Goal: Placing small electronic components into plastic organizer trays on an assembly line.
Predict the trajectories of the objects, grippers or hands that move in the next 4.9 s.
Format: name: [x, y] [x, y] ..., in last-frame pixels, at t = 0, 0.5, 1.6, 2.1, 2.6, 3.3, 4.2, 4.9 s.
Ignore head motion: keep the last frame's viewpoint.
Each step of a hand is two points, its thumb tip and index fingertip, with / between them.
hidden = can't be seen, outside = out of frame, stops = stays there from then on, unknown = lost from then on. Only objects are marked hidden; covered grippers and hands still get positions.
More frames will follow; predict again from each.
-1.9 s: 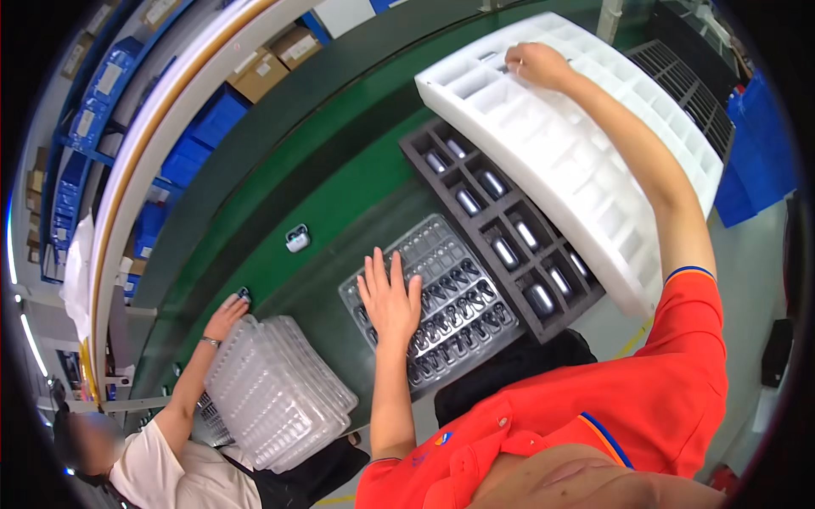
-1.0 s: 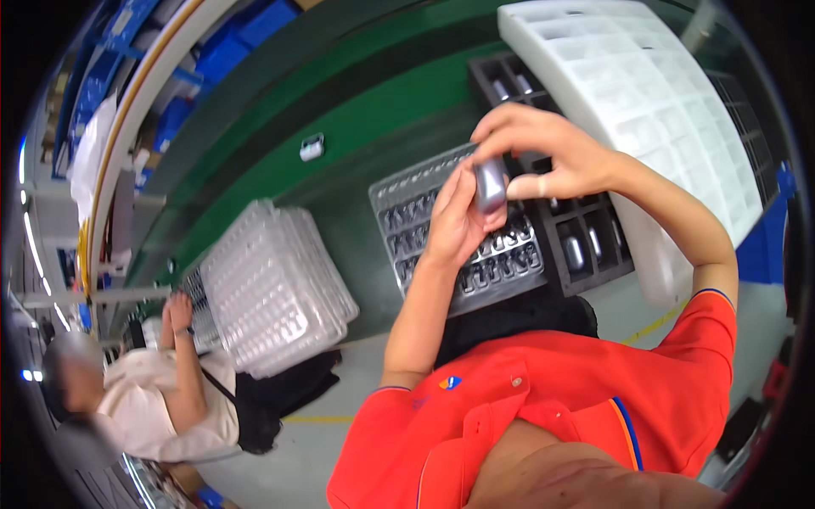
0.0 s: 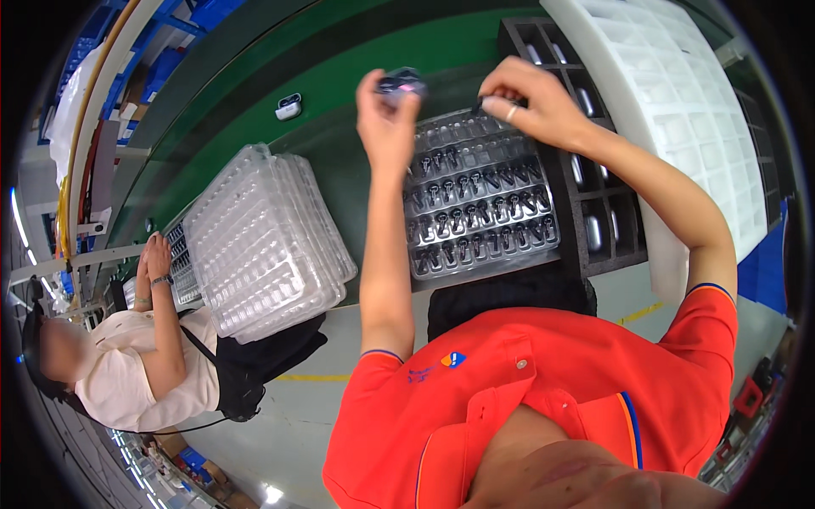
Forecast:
silver earbud charging case: [400, 87] [390, 66] [312, 106] stops
silver earbud charging case: hidden hidden hidden hidden [747, 115] [463, 112] [376, 71] [273, 110]
left hand: [414, 94]/[382, 71] [398, 72]/[374, 55] [468, 149]/[461, 116] [462, 146]/[455, 115] [532, 89]/[574, 103] [505, 144]/[461, 90] [390, 73]/[369, 59] [542, 120]/[535, 85]
right hand: [491, 107]/[490, 97] [471, 150]/[466, 141] [665, 48]/[657, 42] [674, 59]/[661, 55] [623, 114]/[592, 81] [510, 125]/[502, 100] [489, 151]/[486, 143] [600, 4]/outside

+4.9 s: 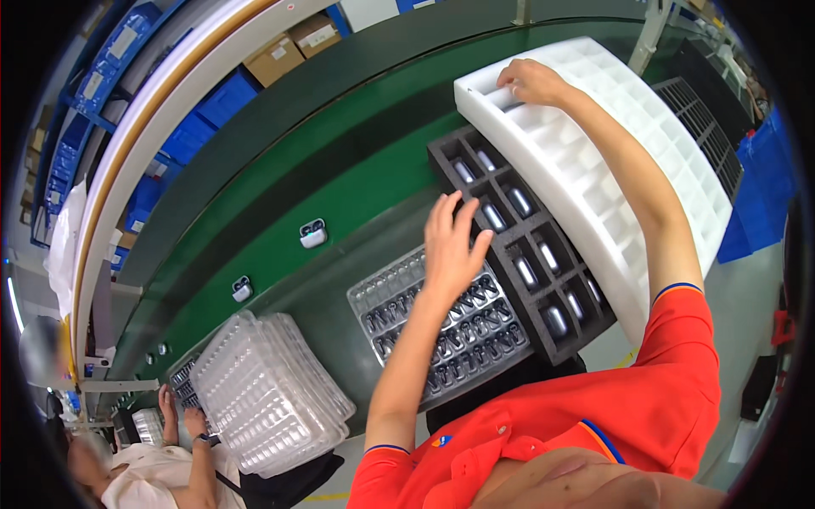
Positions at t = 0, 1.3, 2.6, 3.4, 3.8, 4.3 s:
silver earbud charging case: hidden hidden [467, 268] [330, 222] [305, 239] [305, 239]
left hand: [486, 233]/[471, 201] [388, 237]/[390, 226] [480, 271]/[462, 230] [335, 227]/[309, 213] [483, 171]/[478, 148] [587, 228]/[581, 207]
right hand: [514, 84]/[502, 80] [496, 90]/[496, 91] [482, 260]/[477, 241] [458, 251]/[441, 244] [517, 79]/[518, 74] [546, 118]/[540, 115]

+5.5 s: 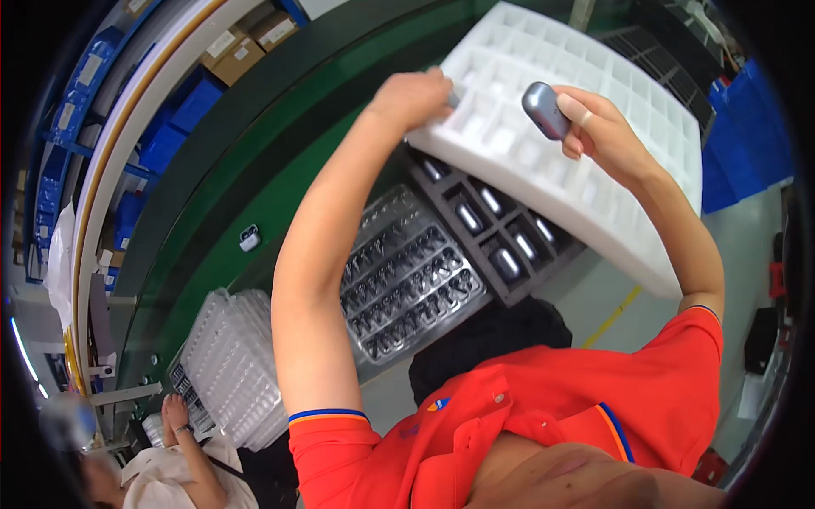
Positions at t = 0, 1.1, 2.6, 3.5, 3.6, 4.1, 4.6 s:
silver earbud charging case: [545, 111] [346, 265] [249, 243] stops
silver earbud charging case: [452, 98] [387, 297] [364, 243] [310, 173] [309, 169] [293, 204] [293, 204]
left hand: [441, 109]/[437, 97] [423, 282]/[403, 274] [411, 245]/[373, 204] [319, 173]/[299, 163] [319, 170]/[298, 161] [444, 259]/[421, 224] [433, 262]/[422, 229]
right hand: [559, 99]/[535, 95] [408, 266]/[399, 244] [393, 219]/[391, 218] [429, 211]/[420, 206] [432, 209]/[423, 203] [431, 211]/[423, 203] [640, 280]/[650, 234]

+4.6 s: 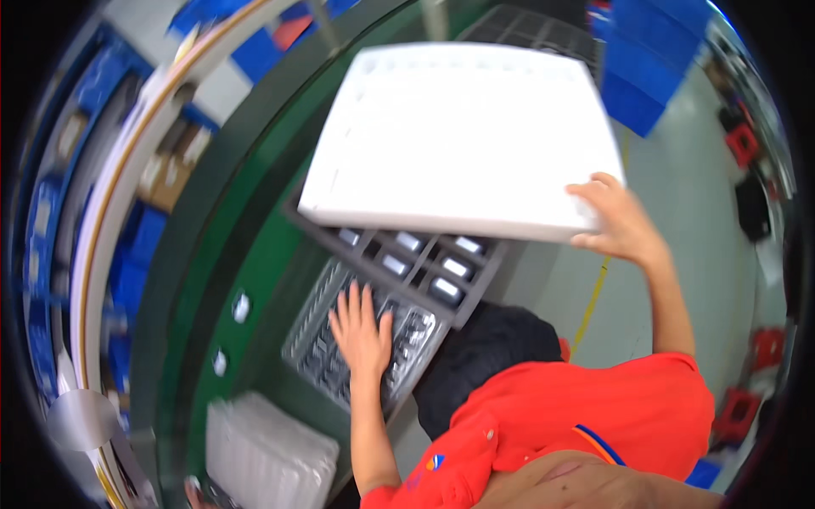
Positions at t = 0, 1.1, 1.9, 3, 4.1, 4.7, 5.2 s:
silver earbud charging case: [446, 290] [446, 290] [406, 271] [400, 346] [286, 391] [250, 331] [237, 339]
silver earbud charging case: [456, 267] [456, 267] [459, 268] [398, 318] [269, 370] [245, 276] [231, 296]
white foam compartment tray: [465, 140] [456, 109] stops
left hand: [387, 314]/[364, 289] [411, 309]/[403, 300] [407, 273]/[408, 268] [423, 331]/[400, 322] [275, 374]/[276, 368] [245, 316]/[246, 312] [259, 335]/[250, 328]

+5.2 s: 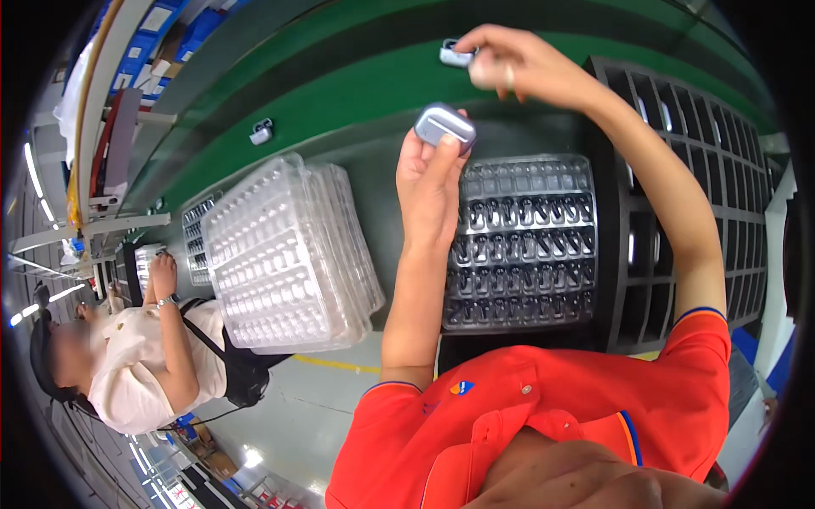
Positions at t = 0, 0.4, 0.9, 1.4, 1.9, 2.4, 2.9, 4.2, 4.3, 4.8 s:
silver earbud charging case: [444, 127] [522, 209] [485, 217] [419, 112] [449, 61] [358, 90] stops
silver earbud charging case: [456, 53] [456, 53] [456, 53] [456, 53] [456, 53] [365, 81] [332, 102] stops
silver earbud charging case: hidden hidden hidden hidden hidden hidden [658, 271] [676, 287] [681, 290] [673, 312]
left hand: [455, 137]/[442, 113] [522, 220]/[508, 180] [497, 224]/[483, 191] [418, 104]/[402, 90] [440, 56]/[437, 46] [415, 60]/[389, 37] [627, 234]/[626, 225] [628, 253]/[628, 208] [636, 273]/[641, 222] [652, 290]/[651, 250]
right hand: [472, 75]/[461, 56] [554, 190]/[546, 159] [526, 185]/[530, 178] [537, 206]/[533, 185] [459, 175]/[466, 159] [505, 203]/[505, 166] [658, 264]/[665, 251] [639, 255]/[643, 240] [649, 240]/[652, 230] [665, 266]/[667, 242]

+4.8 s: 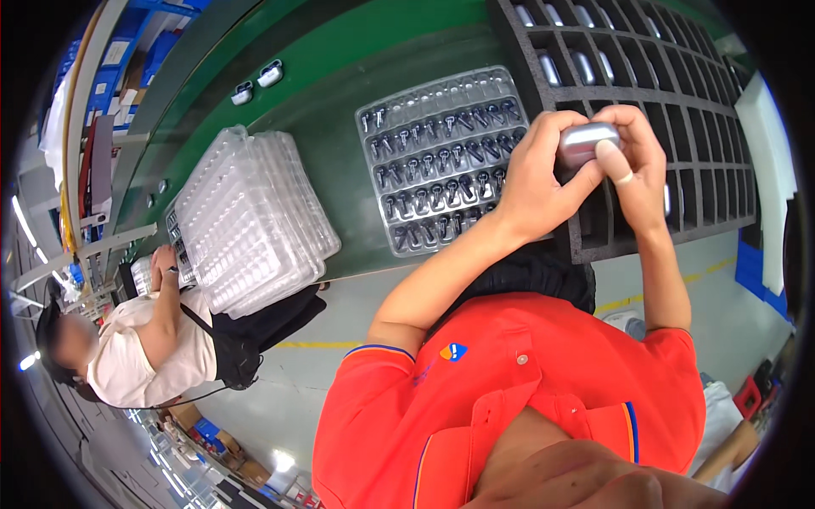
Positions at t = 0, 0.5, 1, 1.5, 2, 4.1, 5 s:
silver earbud charging case: [587, 143] [458, 120] [333, 39] [355, 19] stops
silver earbud charging case: [583, 66] [583, 66] [583, 66] [583, 66] hidden [353, 21] [310, 36]
silver earbud charging case: [549, 69] [549, 69] [549, 69] [549, 69] hidden [348, 44] [446, 59]
left hand: [598, 170]/[579, 127] [501, 154]/[461, 96] [356, 43]/[332, 33] [428, 10]/outside [549, 82]/[533, 56] [365, 25]/[358, 34] [453, 80]/[428, 55]
right hand: [602, 140]/[597, 117] [498, 129]/[510, 102] [407, 90]/[407, 81] [429, 114]/[422, 93] [575, 72]/[569, 58] [411, 112]/[406, 106] [465, 44]/[462, 28]

